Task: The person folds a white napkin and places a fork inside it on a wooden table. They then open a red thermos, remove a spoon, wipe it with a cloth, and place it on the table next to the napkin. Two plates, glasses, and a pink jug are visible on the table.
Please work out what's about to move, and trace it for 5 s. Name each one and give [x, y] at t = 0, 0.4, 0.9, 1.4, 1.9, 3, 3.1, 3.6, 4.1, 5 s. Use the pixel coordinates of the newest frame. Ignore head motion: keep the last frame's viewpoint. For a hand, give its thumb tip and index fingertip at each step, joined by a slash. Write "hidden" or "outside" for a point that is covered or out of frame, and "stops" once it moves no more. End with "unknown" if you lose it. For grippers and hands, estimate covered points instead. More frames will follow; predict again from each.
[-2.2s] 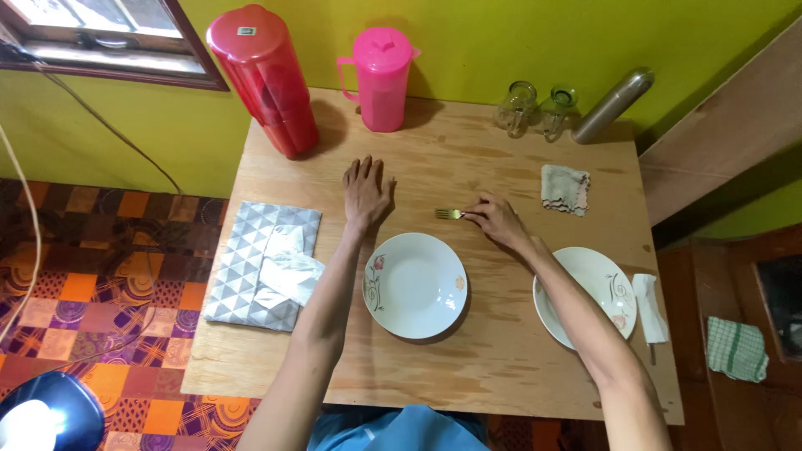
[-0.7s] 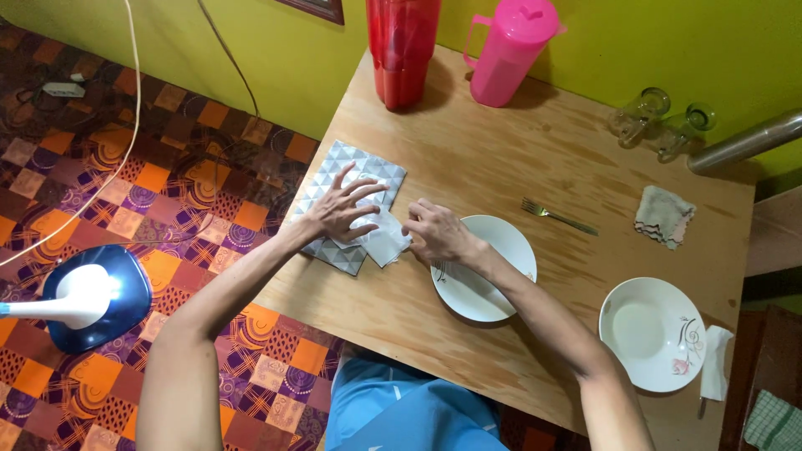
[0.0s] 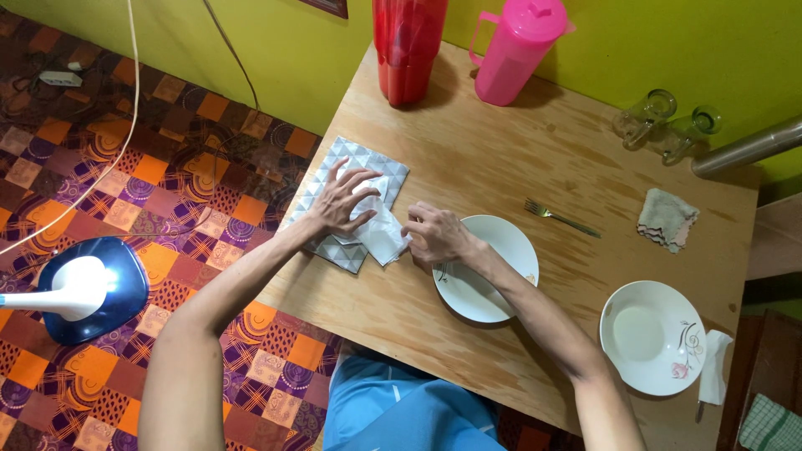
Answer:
white paper napkin: [383, 236] [381, 236] [382, 237] [383, 234] [390, 222] [392, 198] [394, 197] [396, 189] [404, 185] [436, 176]
left hand: [377, 209]/[378, 194] [377, 208]/[379, 191] [377, 209]/[379, 190] [375, 213]/[380, 186] [379, 206]/[375, 202] [379, 204]/[363, 160] [378, 204]/[361, 161] [376, 204]/[360, 166] [375, 206]/[370, 175] [368, 206]/[361, 173]
right hand: [412, 243]/[410, 234] [404, 253]/[402, 236] [409, 243]/[401, 236] [401, 229]/[403, 225] [409, 211]/[408, 206] [429, 193]/[423, 184] [432, 193]/[426, 182] [433, 183]/[434, 176] [434, 185]/[441, 183] [470, 176]/[478, 172]

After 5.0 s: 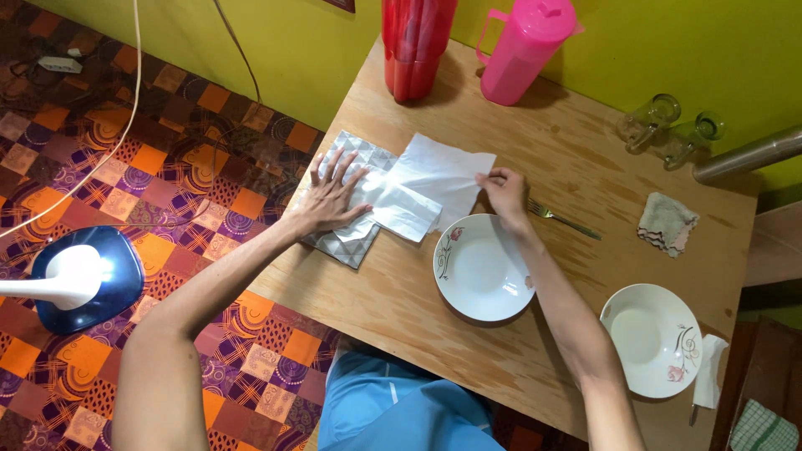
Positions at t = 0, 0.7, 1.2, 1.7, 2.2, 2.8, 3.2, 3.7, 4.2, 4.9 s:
metal fork: [563, 220] [563, 220] [563, 220] [563, 220] [563, 220] [563, 220] [573, 231] [607, 232] [561, 187] [543, 177]
white paper napkin: [444, 177] [506, 160] [557, 168] [541, 165] [529, 162] [523, 173] [529, 173] [526, 174] stops
left hand: [372, 204]/[365, 170] [458, 154]/[461, 127] [528, 148]/[516, 125] [510, 142]/[508, 125] [504, 173]/[496, 134] [496, 194]/[497, 146] [508, 206]/[521, 175] [512, 210]/[514, 174] [504, 201]/[508, 171] [507, 202]/[505, 157]
right hand: [475, 177]/[483, 173] [542, 151]/[548, 148] [596, 171]/[597, 158] [586, 166]/[589, 169] [568, 169]/[575, 168] [543, 198]/[562, 177] [558, 239]/[560, 227] [590, 242]/[587, 233] [558, 194]/[557, 184] [543, 180]/[539, 177]

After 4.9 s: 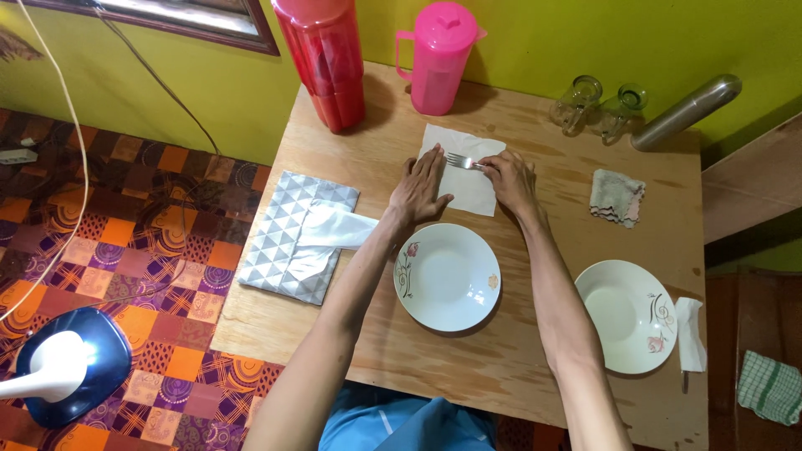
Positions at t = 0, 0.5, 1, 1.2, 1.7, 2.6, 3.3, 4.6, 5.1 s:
white paper napkin: [462, 170] [464, 171] [465, 169] [463, 170] [464, 169] [463, 163] [465, 150] stops
left hand: [452, 196]/[442, 153] [454, 197]/[442, 152] [453, 198]/[442, 153] [452, 197]/[441, 150] [453, 195]/[444, 147] [453, 204]/[449, 187] [424, 153]/[429, 136] [436, 134]/[426, 115] [447, 154]/[454, 143]
right hand: [482, 168]/[479, 165] [482, 169]/[476, 167] [485, 170]/[482, 168] [524, 154]/[524, 144] [481, 224]/[483, 207] [489, 200]/[494, 197] [499, 154]/[497, 152] [499, 148]/[507, 141] [510, 149]/[515, 147]

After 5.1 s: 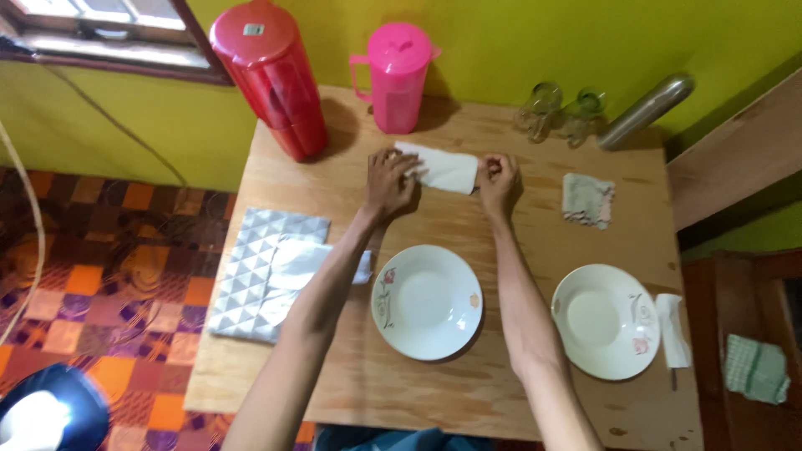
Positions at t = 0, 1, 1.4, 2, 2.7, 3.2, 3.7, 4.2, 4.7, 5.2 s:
white paper napkin: [440, 168] [435, 165] [435, 164] [435, 165] [432, 167] [430, 176] [432, 178] [432, 178] [430, 178] [424, 174]
left hand: [417, 175]/[423, 163] [418, 186]/[421, 177] [418, 185]/[422, 173] [417, 185]/[419, 177] [412, 186]/[416, 178] [408, 186]/[406, 184] [407, 183]/[409, 177] [404, 179]/[408, 171] [407, 185]/[413, 168] [409, 186]/[401, 166]
right hand: [480, 163]/[486, 161] [457, 188]/[458, 181] [457, 190]/[455, 183] [457, 190]/[456, 181] [461, 186]/[459, 184] [456, 191]/[452, 191] [456, 192]/[453, 185] [457, 186]/[455, 178] [448, 189]/[448, 170] [448, 192]/[449, 173]

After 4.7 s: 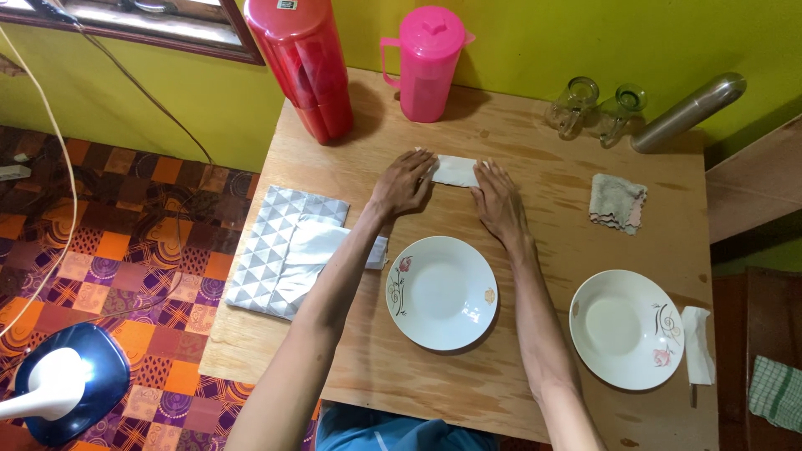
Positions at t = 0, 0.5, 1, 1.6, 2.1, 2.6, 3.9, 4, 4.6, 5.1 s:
metal fork: hidden hidden hidden hidden hidden hidden [500, 218] [501, 218] [497, 234] [510, 247]
white paper napkin: [455, 172] [448, 168] [452, 168] [460, 167] [455, 160] [449, 156] [474, 161] [475, 161] [479, 175] [494, 184]
left hand: [430, 178]/[438, 161] [432, 179]/[426, 158] [439, 185]/[442, 172] [439, 172]/[444, 157] [427, 141]/[417, 127] [439, 154]/[435, 161] [474, 152]/[468, 146] [472, 151]/[467, 144] [479, 162]/[474, 156] [496, 160]/[485, 157]
right hand: [472, 185]/[474, 165] [472, 188]/[475, 168] [471, 189]/[474, 177] [480, 177]/[482, 174] [482, 168]/[487, 156] [479, 166]/[480, 162] [482, 190]/[483, 189] [484, 191]/[486, 187] [487, 210]/[491, 205] [500, 226]/[505, 216]

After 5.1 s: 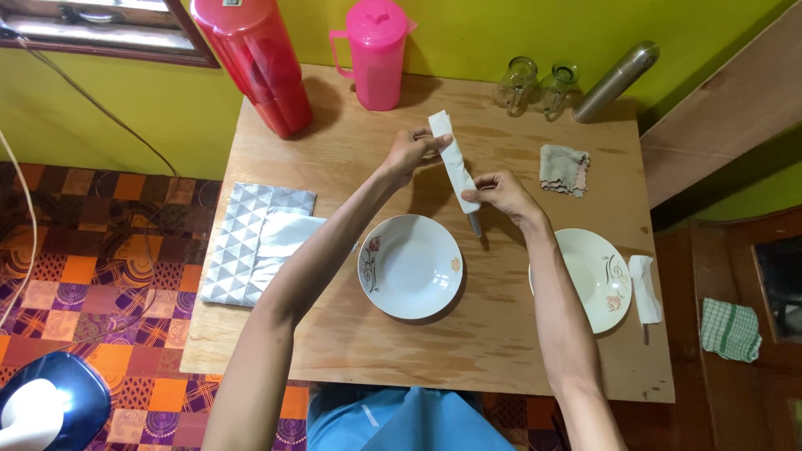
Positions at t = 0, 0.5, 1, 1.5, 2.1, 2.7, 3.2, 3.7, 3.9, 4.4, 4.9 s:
metal fork: [474, 219] [485, 232] [499, 252] [493, 281] [472, 295] [480, 296] [479, 296] [480, 296] [481, 295] [484, 295] [483, 302]
white paper napkin: [454, 162] [474, 188] [489, 210] [487, 241] [474, 258] [477, 260] stops
left hand: [453, 139]/[444, 138] [465, 155]/[454, 147] [484, 174]/[478, 188] [484, 218]/[477, 218] [474, 230]/[474, 224] [479, 236]/[478, 232] [480, 237]/[478, 233] [478, 242]/[477, 233] [482, 237]/[480, 231] [482, 237]/[482, 231] [441, 172]/[447, 158]
right hand: [463, 200]/[467, 191] [473, 212]/[478, 203] [482, 227]/[487, 221] [484, 251]/[488, 250] [469, 273]/[479, 263] [479, 277]/[482, 272] [478, 276]/[484, 268] [480, 277]/[487, 271] [479, 275]/[487, 272] [480, 276]/[487, 271] [487, 242]/[506, 234]

